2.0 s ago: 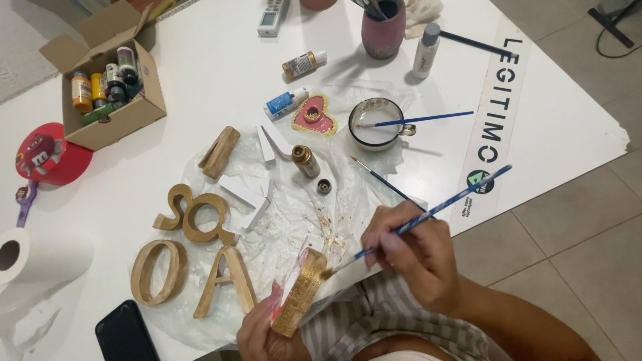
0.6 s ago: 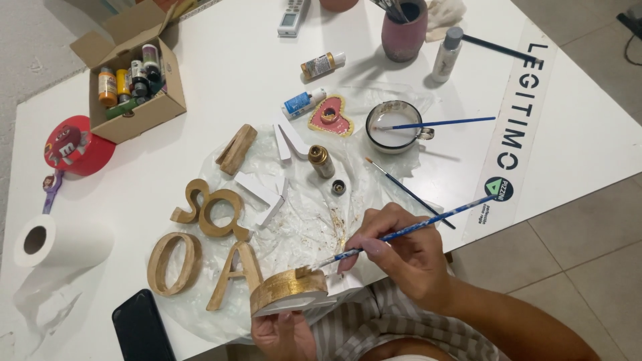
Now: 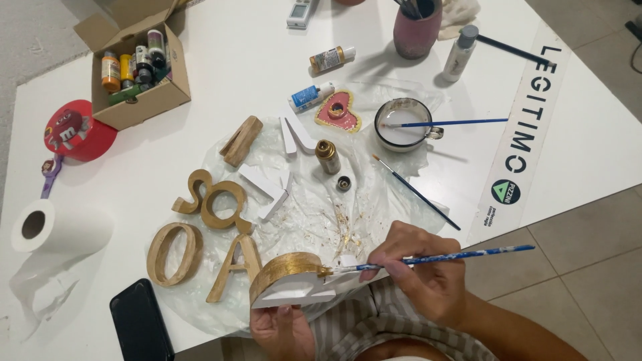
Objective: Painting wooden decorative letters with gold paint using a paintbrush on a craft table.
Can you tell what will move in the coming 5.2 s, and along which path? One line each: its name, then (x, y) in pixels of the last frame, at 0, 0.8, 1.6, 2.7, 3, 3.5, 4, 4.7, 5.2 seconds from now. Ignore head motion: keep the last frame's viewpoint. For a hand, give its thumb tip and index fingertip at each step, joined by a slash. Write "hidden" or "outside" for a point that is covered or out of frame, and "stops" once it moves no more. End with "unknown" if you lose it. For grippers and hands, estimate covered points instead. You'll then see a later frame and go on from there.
white and gold wooden letter R: (296, 280) (309, 292) (318, 302) (316, 313) (320, 306) (321, 301) (324, 298) (321, 281) (317, 271)
long blue paint-speckled paintbrush: (426, 260) (404, 222) (361, 237) (383, 252) (450, 260) (449, 276) (445, 291) (493, 140) (351, 135)
left hand: (287, 303)/(264, 282) (291, 296)/(284, 276) (302, 301)/(292, 281) (298, 305)/(294, 297) (307, 298)/(299, 297) (298, 306)/(298, 290) (303, 297)/(303, 288) (302, 295)/(290, 279) (304, 287)/(297, 271)
right hand: (386, 260)/(373, 256) (372, 253)/(374, 258) (351, 235)/(359, 255) (379, 244)/(378, 258) (411, 273)/(394, 274) (388, 289)/(378, 293) (382, 299)/(377, 304) (410, 147)/(414, 148) (319, 139)/(324, 145)

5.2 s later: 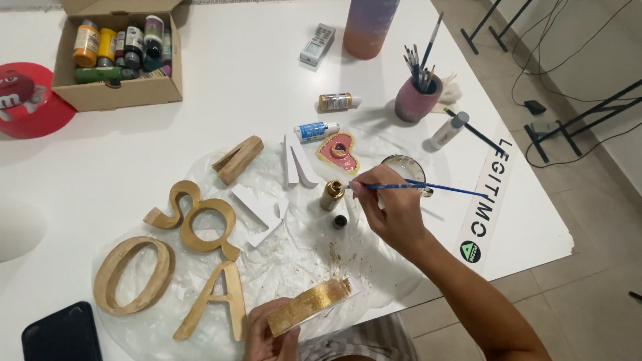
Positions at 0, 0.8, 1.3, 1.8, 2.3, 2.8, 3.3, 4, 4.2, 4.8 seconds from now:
white and gold wooden letter R: (309, 308) (313, 310) (309, 307) (303, 313) (298, 309) (295, 310) (312, 315) (316, 318) (314, 318) (307, 318)
long blue paint-speckled paintbrush: (386, 187) (394, 210) (457, 267) (421, 288) (410, 302) (411, 289) (480, 281) (421, 342) (431, 342) (461, 315)
left hand: (294, 325)/(287, 306) (299, 327)/(290, 308) (291, 320)/(282, 308) (284, 331)/(267, 308) (279, 326)/(263, 304) (275, 330)/(254, 305) (297, 322)/(290, 317) (299, 335)/(285, 319) (297, 333)/(286, 321) (291, 332)/(276, 314)
right hand: (355, 183)/(356, 189) (360, 201)/(359, 198) (434, 274)/(422, 272) (417, 287)/(410, 290) (414, 300)/(407, 302) (412, 282)/(417, 294) (439, 284)/(430, 277) (399, 334)/(398, 329) (396, 329)/(387, 323) (414, 314)/(400, 321)

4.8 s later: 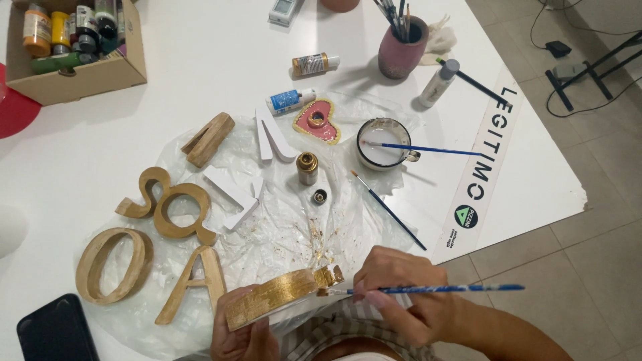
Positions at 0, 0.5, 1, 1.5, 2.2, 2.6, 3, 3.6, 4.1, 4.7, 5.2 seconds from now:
long blue paint-speckled paintbrush: (421, 290) (410, 251) (390, 237) (398, 275) (388, 258) (399, 246) (387, 256) (379, 266) (390, 259) (413, 248) (426, 336)
left hand: (264, 311)/(251, 293) (264, 308)/(248, 290) (263, 308)/(244, 287) (260, 308)/(242, 282) (261, 307)/(246, 286) (263, 308)/(250, 285) (264, 307)/(253, 287) (264, 308)/(252, 286) (268, 306)/(254, 285) (267, 304)/(252, 286) (258, 307)/(242, 288)
right hand: (370, 291)/(358, 298) (363, 265)/(353, 277) (354, 255)/(344, 268) (343, 285)/(334, 289) (344, 275)/(341, 284) (349, 268)/(349, 279) (337, 275)/(334, 284) (337, 289)/(333, 295) (346, 280)/(344, 286) (362, 265)/(358, 277) (388, 320)/(382, 320)

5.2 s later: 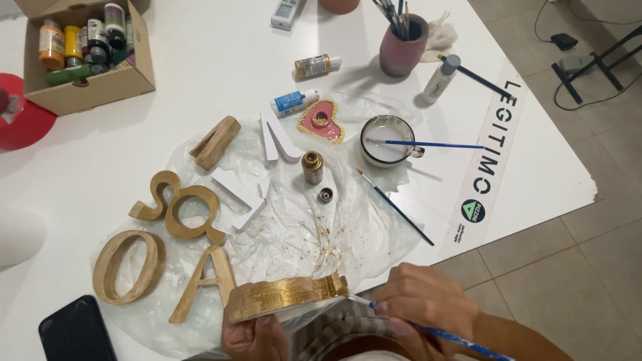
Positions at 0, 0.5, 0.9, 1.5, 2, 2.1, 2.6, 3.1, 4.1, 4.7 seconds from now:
white and gold wooden letter R: (287, 298) (283, 298) (280, 298) (274, 296) (276, 298) (279, 300) (285, 301) (287, 303) (276, 297) (274, 296)
long blue paint-speckled paintbrush: (426, 329) (427, 326) (462, 309) (454, 321) (415, 333) (455, 325) (413, 285) (404, 252) (434, 253) (440, 254)
left hand: (264, 308)/(248, 290) (266, 312)/(251, 293) (258, 314)/(241, 292) (254, 309)/(227, 282) (254, 316)/(232, 296) (256, 312)/(242, 299) (267, 317)/(253, 305) (253, 309)/(270, 298) (256, 312)/(235, 290) (256, 312)/(228, 289)
right hand: (388, 314)/(382, 315) (392, 313)/(380, 311) (406, 287)/(391, 285) (399, 294)/(384, 295) (394, 332)/(386, 326) (417, 309)/(397, 310) (362, 286)/(350, 286) (361, 267)/(351, 272) (397, 263)/(379, 267) (402, 261)/(383, 265)

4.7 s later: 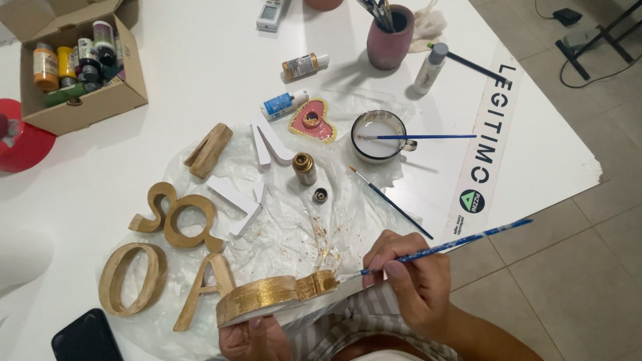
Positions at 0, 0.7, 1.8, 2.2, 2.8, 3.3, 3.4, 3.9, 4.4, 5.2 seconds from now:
white and gold wooden letter R: (276, 299) (266, 281) (275, 267) stops
long blue paint-speckled paintbrush: (429, 252) (431, 247) (424, 318) (373, 325) (405, 308) (395, 312) (399, 299) (414, 286) (428, 272) (417, 255)
left hand: (258, 316)/(231, 294) (252, 299)/(236, 275) (260, 295)/(245, 271) (266, 303)/(239, 287) (264, 303)/(242, 285) (262, 301)/(241, 281) stops
right hand: (391, 260)/(373, 265) (403, 253)/(385, 260) (388, 309)/(385, 306) (346, 316)/(335, 312) (364, 292)/(353, 294) (355, 299)/(343, 295) (360, 286)/(348, 282) (370, 274)/(360, 270) (385, 261)/(373, 261) (369, 254)/(360, 252)

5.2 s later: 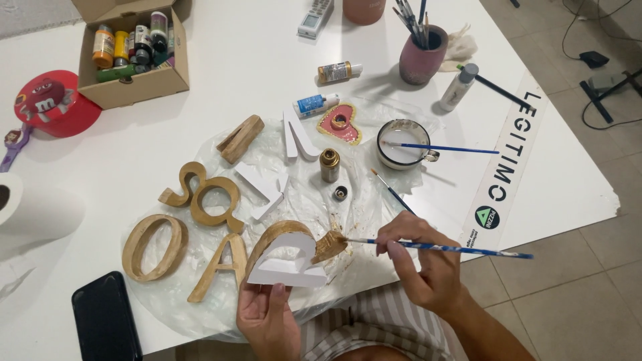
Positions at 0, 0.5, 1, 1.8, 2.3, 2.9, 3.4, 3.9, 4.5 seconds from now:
white and gold wooden letter R: (292, 255) (294, 253) (296, 256) (303, 259) (303, 257) (305, 257) (305, 260) (307, 256) (310, 256)
long blue paint-speckled paintbrush: (435, 248) (410, 273) (419, 257) (400, 214) (400, 201) (400, 185) (417, 247) (387, 293) (376, 276)
left hand: (280, 284)/(258, 262) (285, 283)/(263, 264) (286, 284)/(262, 263) (289, 285)/(267, 264) (289, 284)/(272, 263) (292, 285)/(270, 262) (293, 288)/(269, 268) (297, 286)/(275, 272) (302, 285)/(280, 273)
right hand: (390, 242)/(381, 240) (367, 269)/(354, 270) (372, 251)/(361, 250) (373, 224)/(371, 223) (377, 213)/(379, 212) (377, 197)/(379, 203) (375, 247)/(364, 243) (352, 284)/(339, 275) (333, 279)/(320, 274)

